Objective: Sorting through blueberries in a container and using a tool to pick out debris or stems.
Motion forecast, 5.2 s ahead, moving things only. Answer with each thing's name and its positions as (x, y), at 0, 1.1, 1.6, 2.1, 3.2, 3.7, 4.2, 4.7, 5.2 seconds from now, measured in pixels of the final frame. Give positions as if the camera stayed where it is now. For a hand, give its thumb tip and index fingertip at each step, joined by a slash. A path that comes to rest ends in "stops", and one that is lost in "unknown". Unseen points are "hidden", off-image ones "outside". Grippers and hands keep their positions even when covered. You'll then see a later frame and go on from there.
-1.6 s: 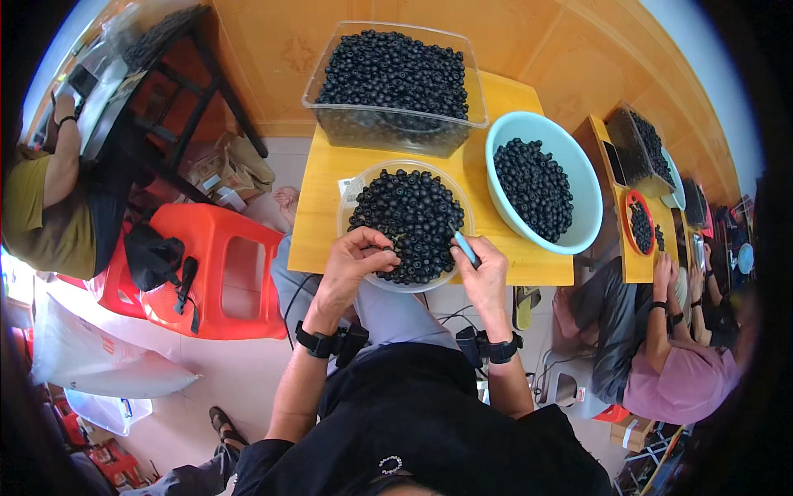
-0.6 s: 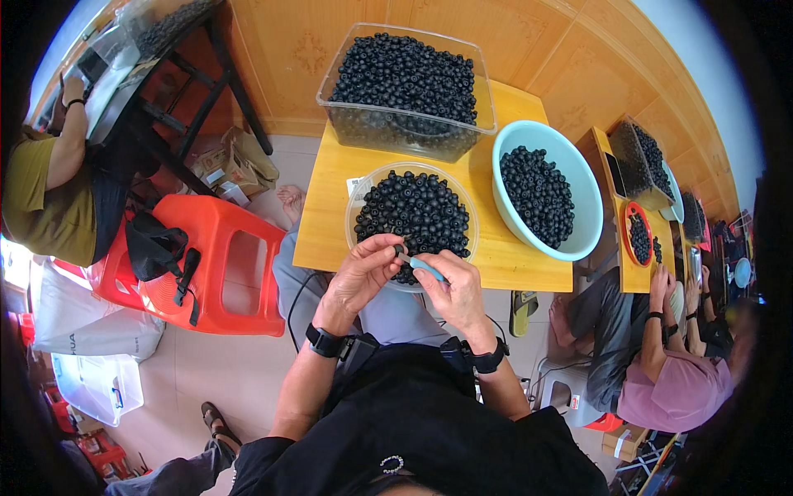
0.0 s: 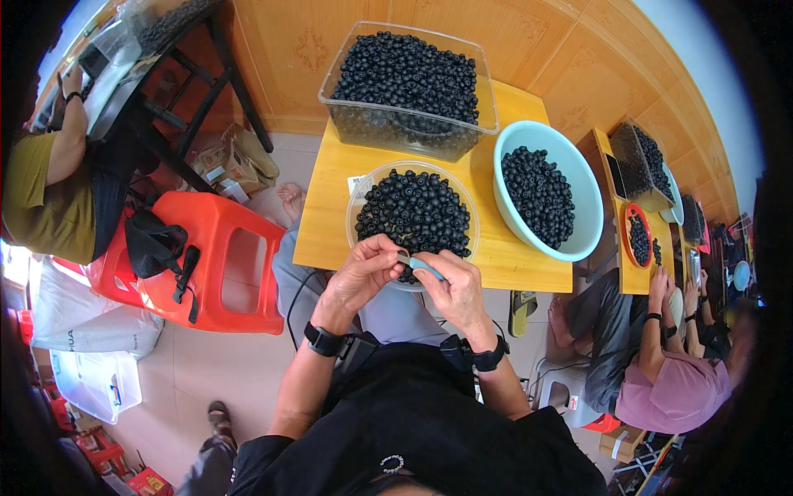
light blue utility knife: (424, 268) (424, 270) (568, 209) (525, 231) (431, 269) (451, 254) (517, 224) (460, 244) (433, 212)
dark blueberry: (401, 255) (405, 278) hidden hidden hidden hidden hidden hidden hidden
left hand: (392, 253)/(392, 249) (399, 278)/(396, 267) (376, 239)/(378, 233) (405, 266)/(403, 256) (399, 253)/(404, 243) (401, 260)/(404, 250) (396, 267)/(397, 257) (442, 319)/(448, 287) (456, 352)/(455, 301)
right hand: (417, 271)/(419, 260) (407, 280)/(404, 273) (553, 210)/(559, 202) (518, 233)/(524, 223) (425, 276)/(427, 258) (439, 260)/(443, 242) (500, 227)/(507, 212) (453, 232)/(433, 228) (417, 223)/(411, 215)

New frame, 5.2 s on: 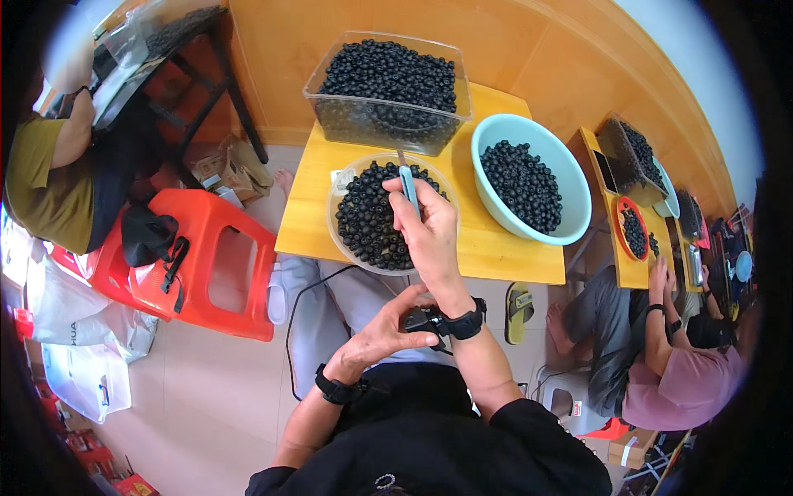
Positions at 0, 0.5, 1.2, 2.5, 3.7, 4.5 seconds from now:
light blue utility knife: (408, 188) (354, 195) (359, 322) (452, 262) (415, 254) (435, 237)
dark blueberry: hidden hidden hidden (376, 228) (399, 242) (394, 247)
left hand: (439, 337)/(437, 287) (423, 329)/(424, 281) (277, 170)/(301, 169) (373, 229)/(371, 221) (388, 242)/(395, 233) (382, 244)/(387, 237)
right hand: (393, 199)/(387, 193) (364, 203)/(357, 184) (328, 353)/(322, 300) (435, 263)/(429, 252) (419, 267)/(417, 241) (438, 244)/(435, 228)

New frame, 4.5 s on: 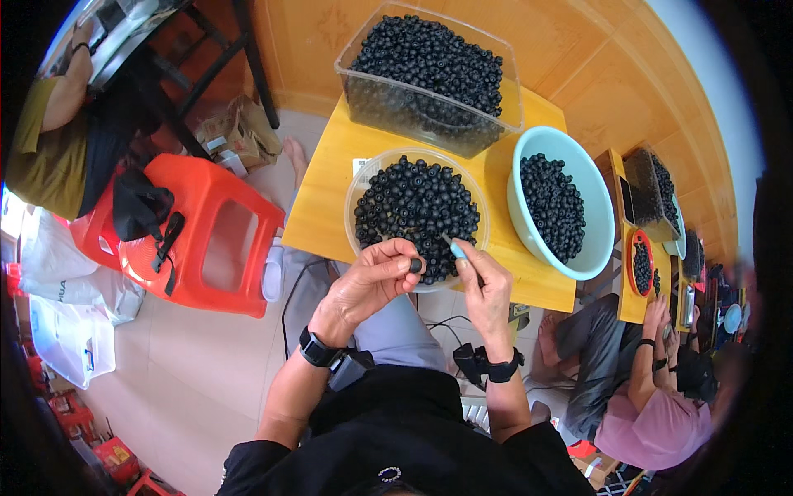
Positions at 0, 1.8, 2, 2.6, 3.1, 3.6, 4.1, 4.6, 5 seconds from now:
light blue utility knife: (458, 253) (531, 264) (514, 288) (541, 308) (518, 309) (497, 294) stops
left hand: (404, 260)/(410, 251) (152, 372)/(162, 364) (225, 346)/(243, 328) (357, 248)/(451, 266) (288, 448)/(336, 411) (282, 449)/(332, 432) (270, 454)/(323, 444) (249, 472)/(303, 467) (240, 486)/(292, 485)
right hand: (461, 262)/(460, 243) (528, 254)/(538, 245) (504, 275)/(508, 264) (531, 290)/(505, 264) (503, 294)/(476, 272) (481, 277)/(457, 265) (474, 273)/(454, 268) stops

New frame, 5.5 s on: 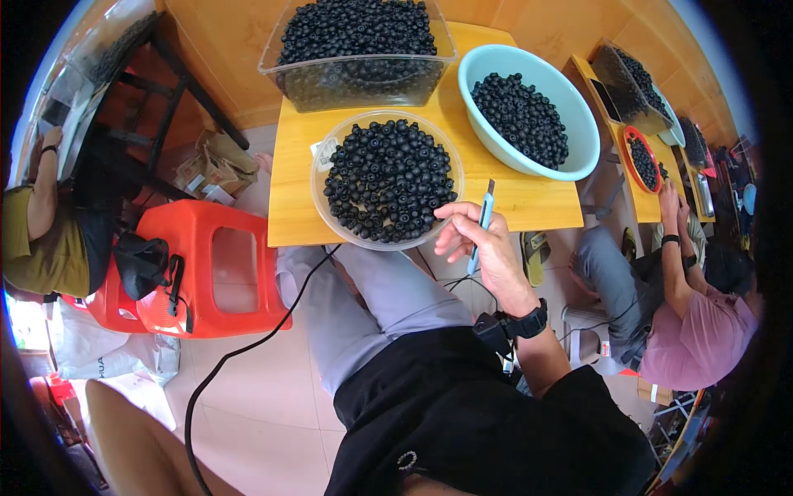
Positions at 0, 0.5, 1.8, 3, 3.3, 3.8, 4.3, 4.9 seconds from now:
light blue utility knife: (482, 224) (483, 225) (507, 214) (393, 176) (482, 165) (467, 202) (464, 205) (474, 202)
left hand: outside outside (653, 443)/(649, 445) (359, 236)/(347, 209) (348, 231)/(334, 209) (382, 202)/(379, 185) (392, 194)/(394, 173) (394, 203)/(389, 192)
right hand: (457, 213)/(439, 216) (459, 215)/(440, 216) (485, 202)/(471, 198) (394, 184)/(385, 153) (462, 169)/(452, 151) (455, 202)/(456, 185) (453, 206)/(453, 191) (458, 207)/(459, 187)

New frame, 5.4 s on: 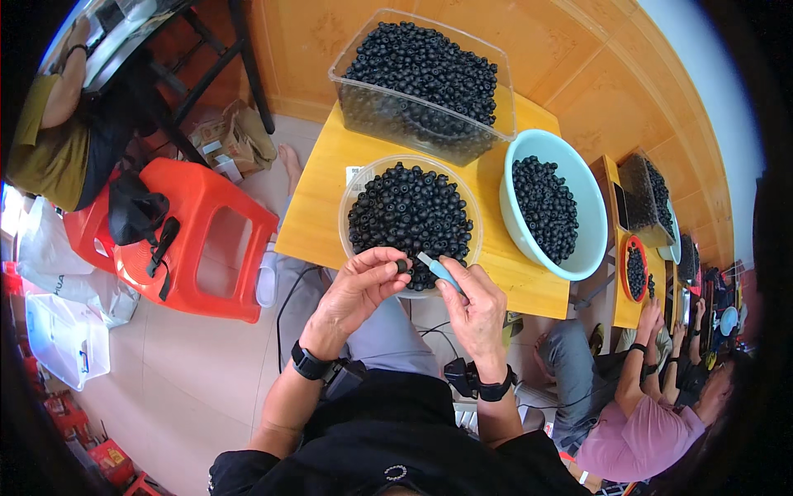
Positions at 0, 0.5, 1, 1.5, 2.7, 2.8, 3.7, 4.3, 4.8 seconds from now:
light blue utility knife: (441, 273) (437, 277) (480, 246) (570, 267) (448, 263) (454, 264) (447, 286) (428, 302) (424, 301)
dark blueberry: (403, 265) (399, 267) (393, 268) (397, 268) (406, 297) (406, 298) (416, 306) (405, 286) (400, 287)
left hand: (389, 267)/(399, 253) (384, 267)/(394, 254) (381, 268)/(387, 257) (387, 266)/(393, 256) (394, 295)/(399, 288) (394, 291)/(398, 284) (408, 307)/(409, 293) (394, 283)/(398, 273) (388, 284)/(389, 279)
right hand: (441, 284)/(446, 262) (435, 288)/(440, 264) (474, 256)/(481, 229) (579, 253)/(578, 230) (452, 269)/(450, 254) (455, 271)/(453, 256) (426, 304)/(420, 293) stops

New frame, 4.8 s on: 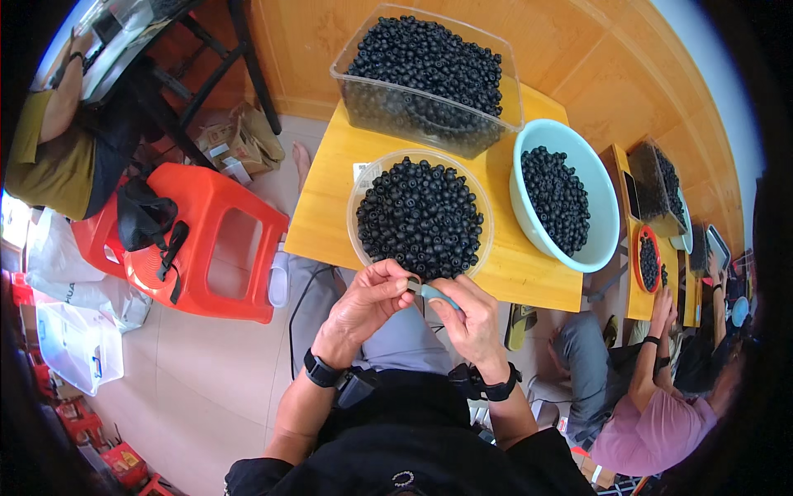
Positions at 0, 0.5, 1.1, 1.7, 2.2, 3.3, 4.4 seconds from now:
light blue utility knife: (437, 296) (454, 306) (504, 195) (473, 277) (461, 274) (458, 260) (463, 276)
dark blueberry: (413, 283) (434, 304) hidden hidden hidden hidden hidden
dark blueberry: hidden hidden hidden (420, 249) (422, 259) (424, 279) (425, 272)
left hand: (401, 280)/(401, 275) (425, 302)/(424, 284) (435, 256)/(442, 243) (411, 246)/(423, 234) (409, 258)/(417, 247) (413, 274)/(419, 264) (415, 271)/(418, 261)
right hand: (434, 300)/(435, 288) (431, 316)/(434, 295) (486, 207)/(498, 170) (457, 283)/(455, 273) (456, 277)/(455, 262) (459, 267)/(461, 251) (455, 284)/(459, 262)

